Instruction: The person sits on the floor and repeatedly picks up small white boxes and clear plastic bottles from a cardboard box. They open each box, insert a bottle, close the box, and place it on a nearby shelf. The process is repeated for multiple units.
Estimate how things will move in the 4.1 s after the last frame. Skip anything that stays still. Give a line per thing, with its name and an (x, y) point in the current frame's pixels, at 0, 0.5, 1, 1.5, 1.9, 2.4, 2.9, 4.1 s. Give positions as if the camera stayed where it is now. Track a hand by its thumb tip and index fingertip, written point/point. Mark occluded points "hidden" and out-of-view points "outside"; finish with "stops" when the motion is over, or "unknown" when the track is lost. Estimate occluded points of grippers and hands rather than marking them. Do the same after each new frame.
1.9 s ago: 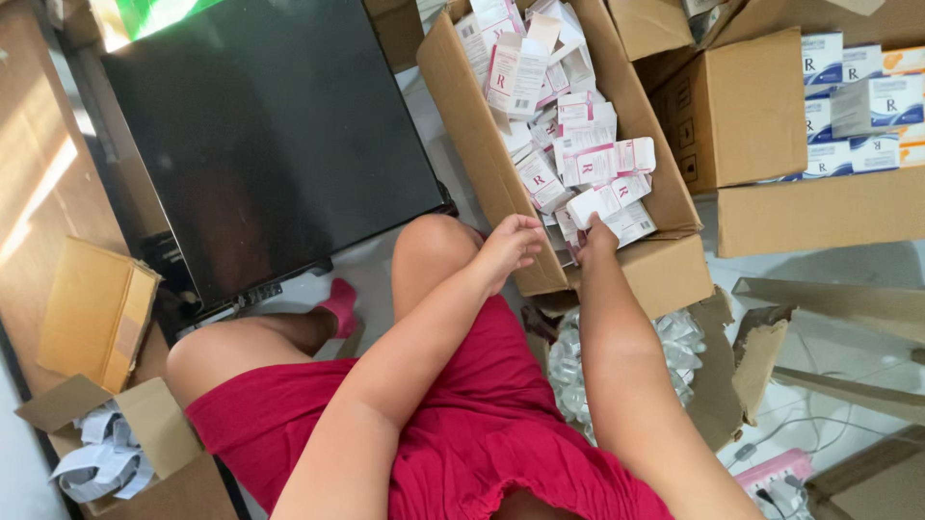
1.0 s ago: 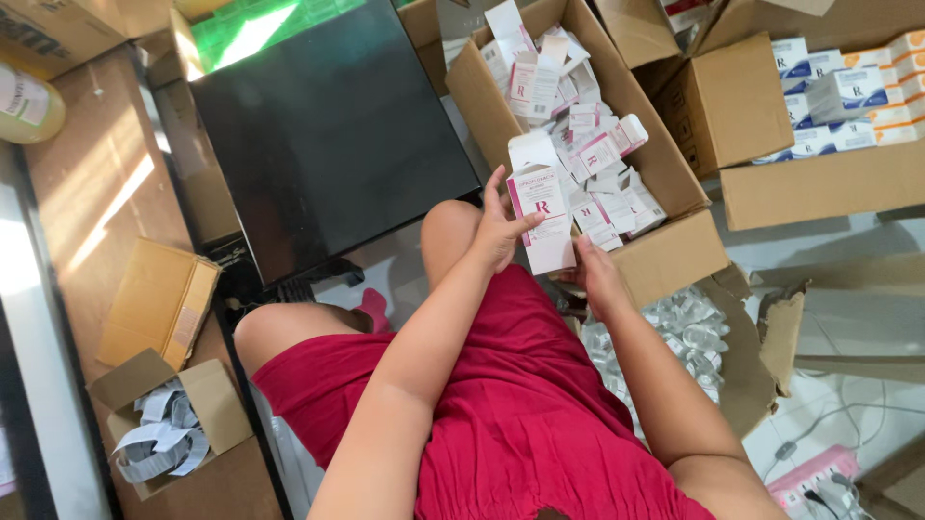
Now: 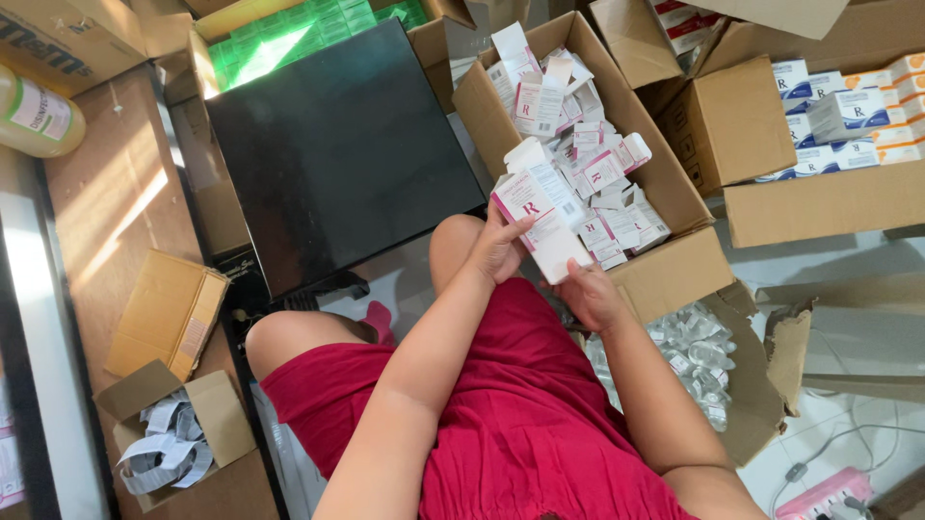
white and pink medicine box: (543, 220) (552, 224) (559, 233) (567, 240) (571, 234) (553, 221) (401, 211) (324, 219)
left hand: (533, 222)/(512, 183) (542, 241)/(519, 187) (551, 256)/(528, 191) (552, 255)/(530, 217) (528, 261)/(542, 231) (519, 244)/(504, 195) (386, 255)/(342, 204) (348, 237)/(312, 217)
right hand: (578, 258)/(554, 244) (584, 250)/(562, 230) (592, 253)/(584, 223) (604, 253)/(590, 222) (646, 240)/(621, 241) (622, 253)/(604, 223) (431, 237)/(442, 217) (331, 221)/(338, 209)

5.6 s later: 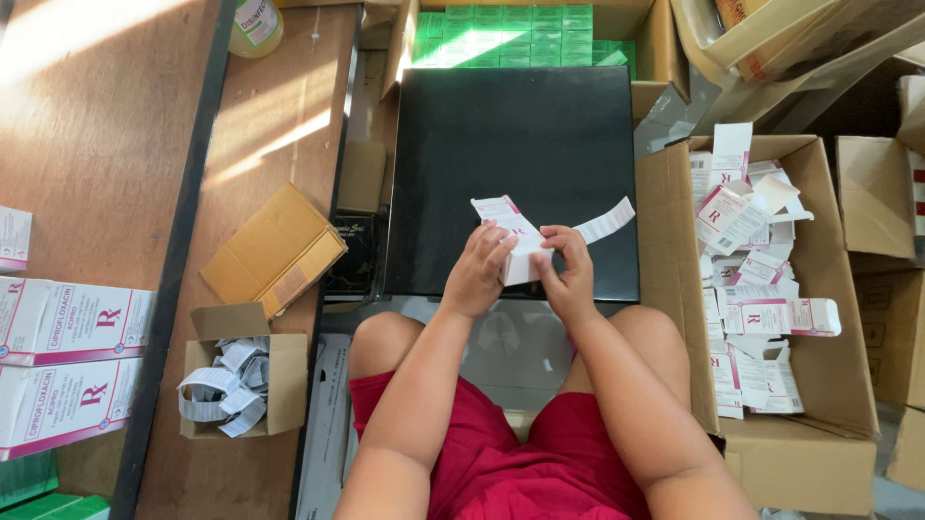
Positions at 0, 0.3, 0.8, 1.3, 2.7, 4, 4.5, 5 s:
white and pink medicine box: (515, 243) (516, 240) (507, 252) (520, 253) (511, 214) (525, 222) stops
left hand: (505, 261)/(516, 238) (518, 265)/(502, 230) (469, 222)/(498, 228) (503, 245)/(473, 209) (483, 229)/(478, 214) (486, 251)/(440, 220) (741, 428)/(765, 423) (748, 467)/(755, 454)
right hand: (539, 249)/(545, 243) (547, 248)/(556, 226) (513, 259)/(525, 230) (522, 253)/(537, 234) (530, 250)/(529, 236) (683, 315)/(704, 276) (841, 502)/(871, 490) outside/(693, 518)

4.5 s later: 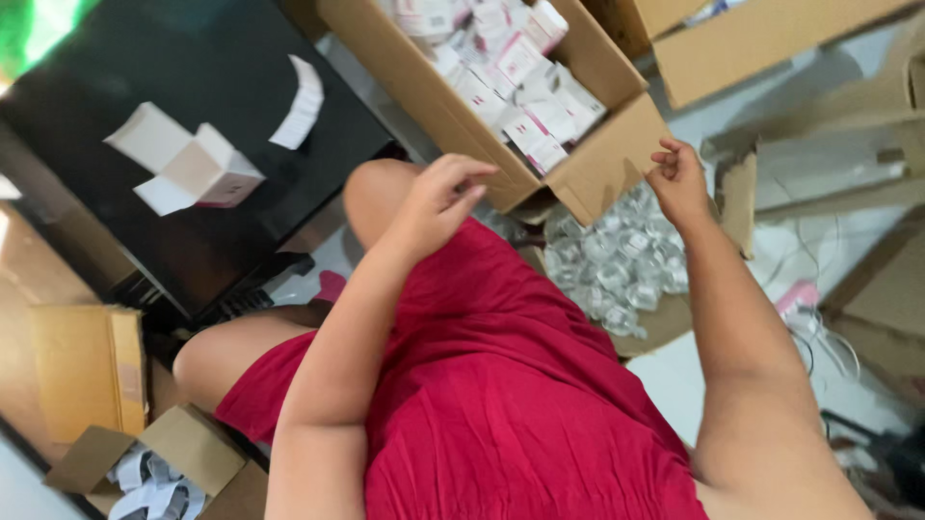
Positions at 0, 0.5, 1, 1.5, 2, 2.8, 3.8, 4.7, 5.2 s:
folded paper leaflet: (302, 105) (302, 105) (302, 105) (302, 105) (302, 105) (319, 85) (240, 213) (242, 202) (179, 166)
clear plastic bottle: hidden hidden (545, 260) (549, 203) (239, 226) (216, 205) (243, 189) (236, 187) (159, 150)
left hand: (475, 192)/(484, 174) (546, 207)/(549, 192) (527, 208)/(527, 195) (524, 203)/(505, 176) (248, 229)/(209, 217) (224, 229)/(203, 202) (266, 209)/(210, 185) (256, 212)/(212, 224) (225, 207)/(156, 196)
right hand: (642, 170)/(656, 142) (588, 282)/(591, 263) (544, 281)/(553, 249) (558, 233)/(551, 180) (335, 182)/(334, 138) (316, 70)/(316, 61) (260, 217)/(264, 165) (245, 218)/(246, 179) (167, 179)/(156, 122)

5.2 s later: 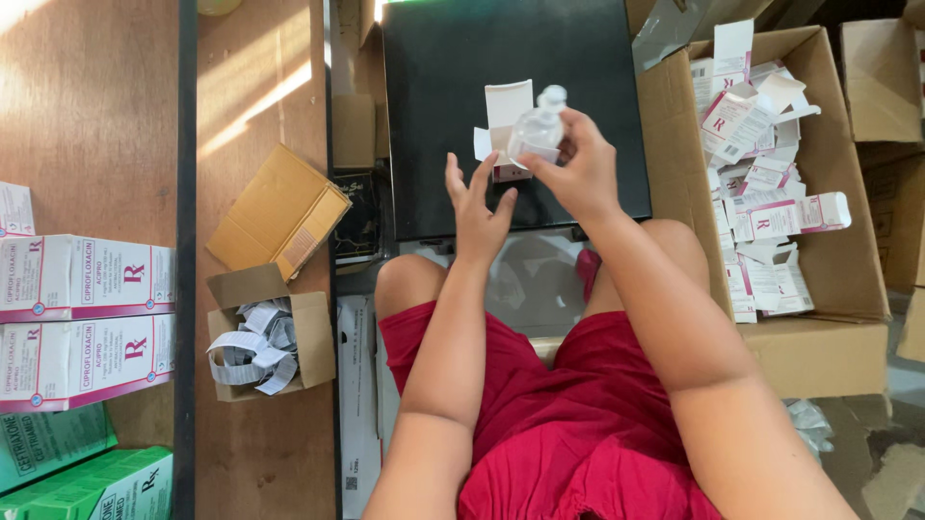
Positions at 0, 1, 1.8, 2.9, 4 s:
white and pink medicine box: (507, 144) (513, 158) (509, 159) (522, 162) (521, 163)
clear plastic bottle: (538, 131) (515, 134) (512, 137) (521, 144) (519, 151)
left hand: (515, 193)/(487, 155) (509, 205)/(488, 155) (511, 204)/(490, 156) (515, 209)/(493, 161) (530, 224)/(501, 169)
right hand: (526, 154)/(551, 112) (497, 160)/(532, 123) (504, 161)/(527, 120) (506, 178)/(539, 121) (535, 175)/(531, 131)

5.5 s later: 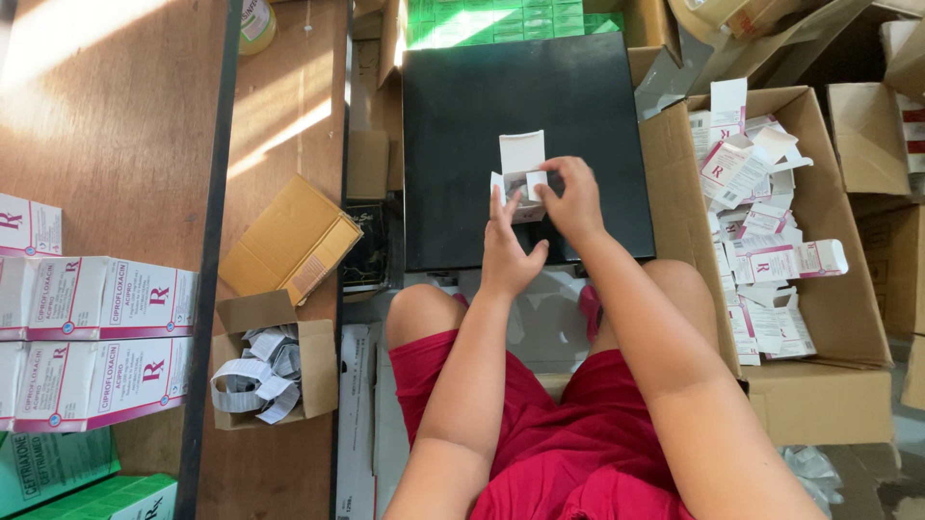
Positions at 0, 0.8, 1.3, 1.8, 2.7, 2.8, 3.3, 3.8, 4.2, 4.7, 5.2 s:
white and pink medicine box: (522, 194) (523, 194) (522, 198) (524, 195) (173, 96) (78, 132) (23, 211) (36, 209) hidden hidden hidden
left hand: (543, 243)/(492, 187) (543, 242)/(499, 192) (526, 233)/(485, 198) (532, 248)/(515, 199) (205, 112)/(147, 78) (96, 152)/(40, 95) outside (14, 228)/outside (61, 154)/outside (594, 276)/(603, 214) (728, 373)/(732, 357)
right hand: (540, 189)/(547, 168) (533, 177)/(565, 114) (533, 207)/(525, 190) (532, 224)/(524, 198) (544, 233)/(541, 216) (537, 234)/(534, 220) (531, 236)/(526, 223) (531, 233)/(526, 221) (534, 229)/(530, 217) (725, 363)/(725, 351) (684, 495)/(688, 479)

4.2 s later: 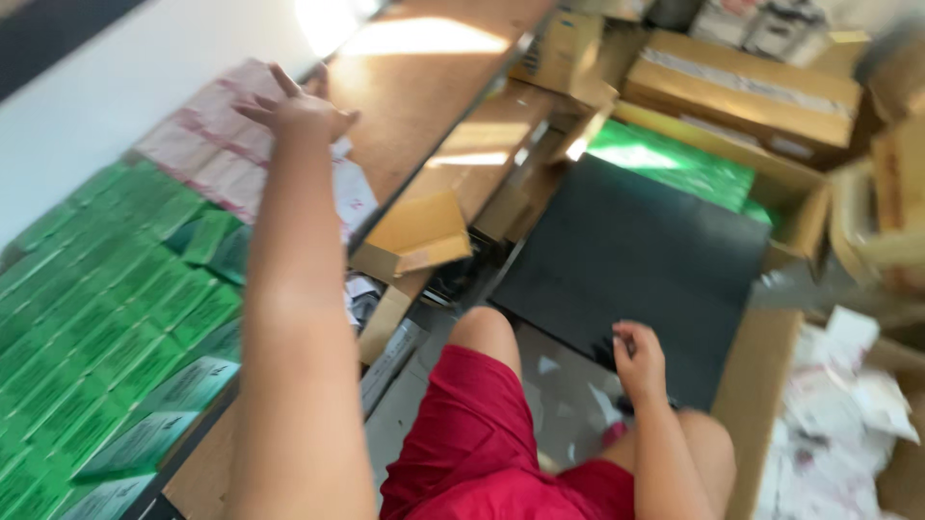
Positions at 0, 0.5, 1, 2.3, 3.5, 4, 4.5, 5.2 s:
clear plastic bottle: hidden hidden hidden outside (694, 407) (557, 299) stops
white and pink medicine box: (849, 519) (849, 519) (849, 519) (849, 519) (828, 467) (647, 322) (643, 341) (616, 330)
left hand: (358, 115)/(316, 67) (660, 387)/(691, 344) outside outside (695, 432)/(694, 388) (573, 316)/(555, 285) (567, 312)/(543, 258) (603, 346)/(596, 312)
right hand: (616, 337)/(618, 325) outside outside outside (903, 480)/outside (664, 348)/(688, 339) (672, 350)/(694, 352) (623, 346)/(635, 326)

